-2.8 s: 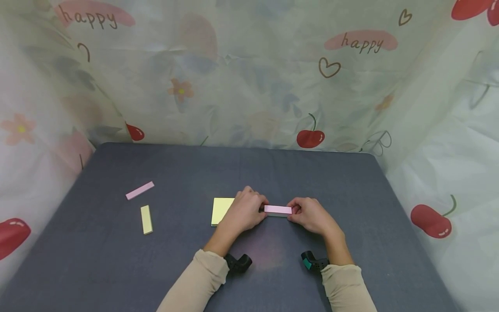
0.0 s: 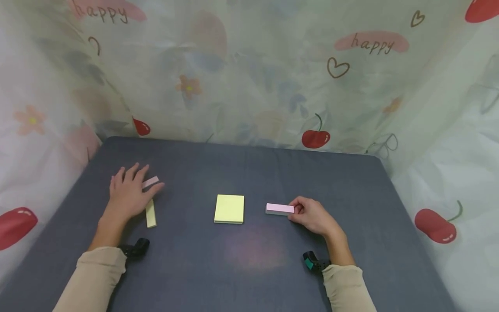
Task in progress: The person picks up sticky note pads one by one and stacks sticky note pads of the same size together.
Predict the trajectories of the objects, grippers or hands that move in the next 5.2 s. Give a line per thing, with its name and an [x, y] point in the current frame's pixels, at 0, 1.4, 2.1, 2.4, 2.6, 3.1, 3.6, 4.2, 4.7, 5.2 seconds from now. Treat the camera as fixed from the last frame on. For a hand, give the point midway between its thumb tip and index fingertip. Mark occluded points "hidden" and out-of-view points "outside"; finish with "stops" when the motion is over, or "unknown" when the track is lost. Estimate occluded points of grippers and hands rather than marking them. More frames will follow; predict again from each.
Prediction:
narrow pink sticky note pad: [147, 184] [149, 185] [153, 180] [163, 179] [169, 178] [188, 179] [211, 178] [247, 179] [264, 180] [273, 191]
left hand: [160, 173] [151, 185] [158, 181] [168, 179] [174, 176] [192, 177] [216, 176] [250, 177] [267, 178] [275, 187]

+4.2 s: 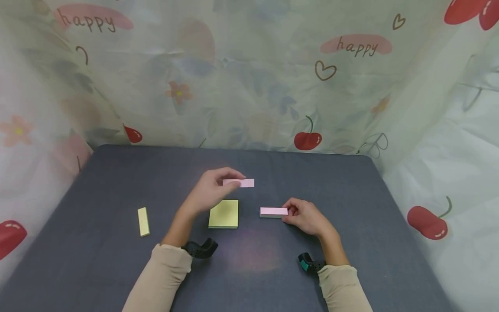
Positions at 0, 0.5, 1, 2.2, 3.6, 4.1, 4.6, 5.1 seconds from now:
narrow pink sticky note pad: [239, 183] [256, 183] [265, 193] [272, 200] [269, 202] [270, 200] [274, 206] [274, 209]
left hand: [242, 180] [259, 181] [268, 190] [272, 198] [264, 195] [262, 201] [263, 206] [264, 210]
right hand: [282, 214] [281, 214] [282, 214] [282, 201] [278, 204] [280, 203] [283, 207] [284, 210]

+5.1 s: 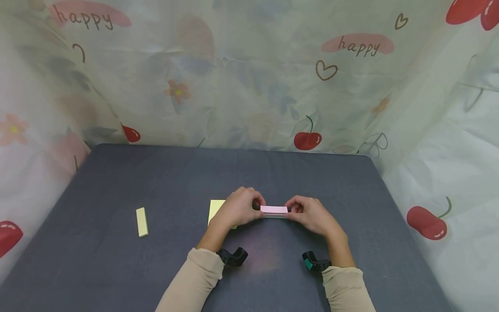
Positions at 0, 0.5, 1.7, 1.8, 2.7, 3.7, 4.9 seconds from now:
left hand: [264, 210] [264, 211] [264, 211] [265, 212] [259, 192] [185, 182] [153, 197]

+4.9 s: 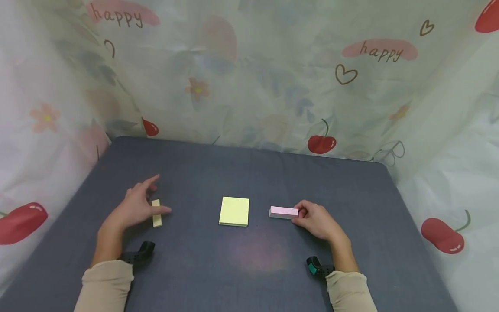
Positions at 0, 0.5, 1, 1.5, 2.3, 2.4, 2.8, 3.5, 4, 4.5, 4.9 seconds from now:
narrow yellow sticky note pad: [157, 213] [157, 216] [160, 213] [162, 210] [176, 196] [178, 195] [193, 187] [236, 177] [254, 176] [265, 184] [271, 188]
left hand: [169, 190] [170, 192] [174, 194] [173, 195] [186, 186] [189, 185] [204, 179] [240, 176] [257, 176] [268, 183] [273, 188]

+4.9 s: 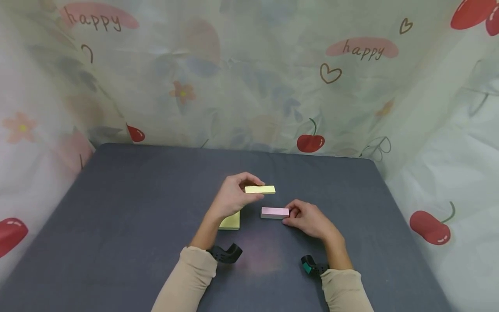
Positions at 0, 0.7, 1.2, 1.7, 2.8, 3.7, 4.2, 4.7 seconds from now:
narrow yellow sticky note pad: [260, 190] [266, 196] [270, 199] [275, 198] [272, 201] [274, 200] [276, 207] [275, 209]
left hand: [263, 189] [268, 196] [272, 199] [263, 195] [264, 190] [266, 202] [268, 207] [268, 210]
right hand: [283, 214] [284, 199] [280, 201] [284, 198] [282, 202] [284, 202] [285, 208] [285, 210]

